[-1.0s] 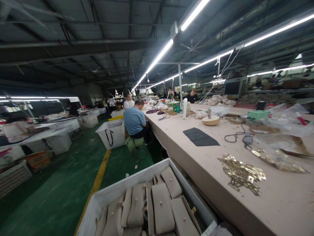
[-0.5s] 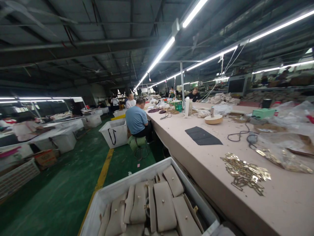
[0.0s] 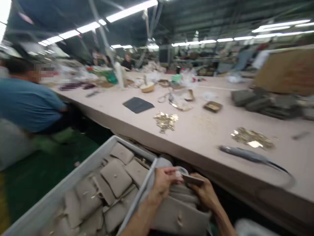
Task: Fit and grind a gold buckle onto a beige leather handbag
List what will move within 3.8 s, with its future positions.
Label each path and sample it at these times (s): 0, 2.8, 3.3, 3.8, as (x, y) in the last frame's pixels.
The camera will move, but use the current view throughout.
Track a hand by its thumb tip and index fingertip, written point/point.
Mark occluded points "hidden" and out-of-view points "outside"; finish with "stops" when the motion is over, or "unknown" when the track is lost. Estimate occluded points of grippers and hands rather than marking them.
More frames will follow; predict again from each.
beige leather handbag: (181, 206) hidden (196, 210) (195, 216)
gold buckle plate: hidden (254, 168) (198, 193) (195, 201)
right hand: (182, 177)/(185, 172) (261, 168)/(256, 166) (200, 190)/(201, 187) (196, 197)/(193, 192)

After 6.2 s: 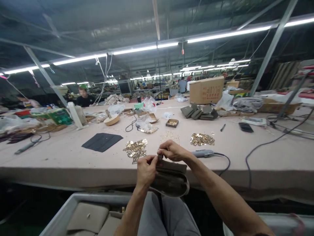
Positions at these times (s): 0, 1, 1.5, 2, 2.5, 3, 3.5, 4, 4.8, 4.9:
beige leather handbag: (169, 178) (161, 170) (160, 173) (163, 182) (169, 220) (175, 216) stops
gold buckle plate: (159, 157) (155, 144) (155, 149) (155, 159) (156, 188) (165, 189) stops
left hand: (160, 156)/(161, 158) (157, 144)/(155, 146) (156, 149)/(154, 150) (156, 159)/(156, 162) (158, 187)/(157, 191) (166, 185)/(166, 188) (166, 186)/(166, 191) (167, 187)/(167, 189) stops
right hand: (159, 153)/(164, 158) (157, 142)/(155, 143) (155, 146)/(153, 146) (155, 156)/(155, 158) (156, 185)/(154, 187) (168, 186)/(166, 186) (167, 188)/(164, 187) (166, 185)/(165, 187) stops

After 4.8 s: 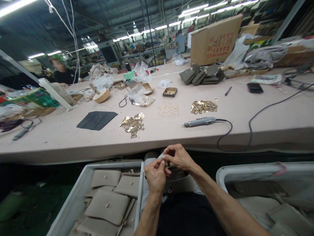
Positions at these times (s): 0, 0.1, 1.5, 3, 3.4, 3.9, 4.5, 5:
beige leather handbag: (175, 181) (174, 182) (173, 182) (165, 185) (156, 182) (157, 185) (163, 179) (160, 182)
gold buckle plate: (164, 161) (164, 160) (163, 162) (148, 163) (143, 165) (143, 161) (148, 157) (148, 160)
gold buckle frame: hidden hidden hidden hidden hidden (140, 127) (158, 140) (151, 155)
left hand: (165, 159)/(167, 160) (164, 159)/(167, 160) (162, 158)/(165, 164) (150, 163)/(151, 171) (143, 163)/(145, 170) (145, 161)/(148, 166) (149, 157)/(151, 160) (149, 159)/(152, 160)
right hand: (164, 157)/(164, 157) (165, 156)/(164, 156) (161, 157)/(163, 160) (146, 152)/(149, 154) (142, 130)/(142, 128) (142, 128)/(144, 128) (159, 140)/(158, 137) (150, 150)/(151, 149)

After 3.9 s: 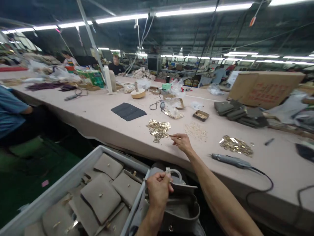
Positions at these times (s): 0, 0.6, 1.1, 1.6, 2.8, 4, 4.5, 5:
beige leather handbag: (178, 206) (185, 203) (182, 205) (181, 208) (182, 213) (183, 206) (183, 207) (179, 200)
gold buckle plate: (168, 172) (174, 171) (173, 173) (174, 174) (176, 178) hidden hidden hidden
gold buckle frame: (170, 136) (192, 159) (181, 170) (175, 174) (177, 178) (174, 172) (175, 174) (171, 174)
left hand: (171, 173)/(171, 180) (176, 171)/(175, 175) (176, 174)/(176, 175) (175, 176)/(176, 174) (178, 180)/(180, 175) (177, 175)/(173, 175) (177, 175)/(175, 177) (173, 175)/(172, 178)
right hand: (172, 139)/(172, 139) (194, 160)/(191, 155) (183, 165)/(182, 164) (174, 168)/(174, 169) (179, 177)/(176, 174) (191, 156)/(191, 153) (226, 151)/(241, 156) unknown

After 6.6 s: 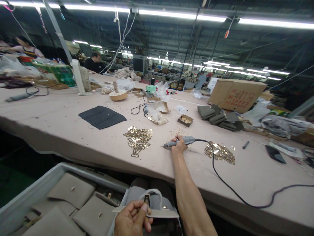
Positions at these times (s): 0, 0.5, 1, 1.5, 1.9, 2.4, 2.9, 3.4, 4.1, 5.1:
beige leather handbag: hidden (156, 221) outside outside outside outside outside outside outside outside
gold buckle frame: hidden (147, 198) (148, 201) (148, 209) (149, 209) (148, 213) (147, 215) (149, 210) (150, 209) (148, 206)
gray corded rotary tool: (179, 142) (180, 141) (191, 192) (181, 222) (167, 232) (165, 221) (153, 228) (191, 207) hidden (178, 143)
right hand: (177, 135)/(180, 138) (179, 134)/(181, 138) (184, 171)/(190, 171) (170, 190)/(177, 191) (149, 205)/(159, 204) (147, 201)/(157, 198) (131, 223)/(142, 217) (182, 177)/(184, 177) unknown

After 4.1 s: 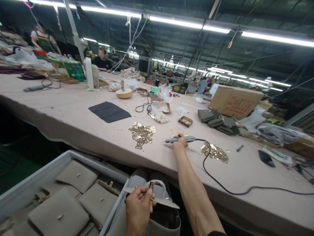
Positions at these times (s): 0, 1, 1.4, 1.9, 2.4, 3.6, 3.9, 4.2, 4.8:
beige leather handbag: (158, 218) (154, 207) (154, 208) (153, 208) (154, 209) (150, 228) stops
gray corded rotary tool: hidden (178, 140) (178, 140) (177, 138) hidden (179, 169) (178, 170) (179, 171) (182, 174)
left hand: (153, 185)/(151, 191) (153, 182)/(151, 188) (152, 182)/(150, 188) (151, 183)/(150, 188) (151, 182)/(150, 186) (153, 188)/(155, 184) stops

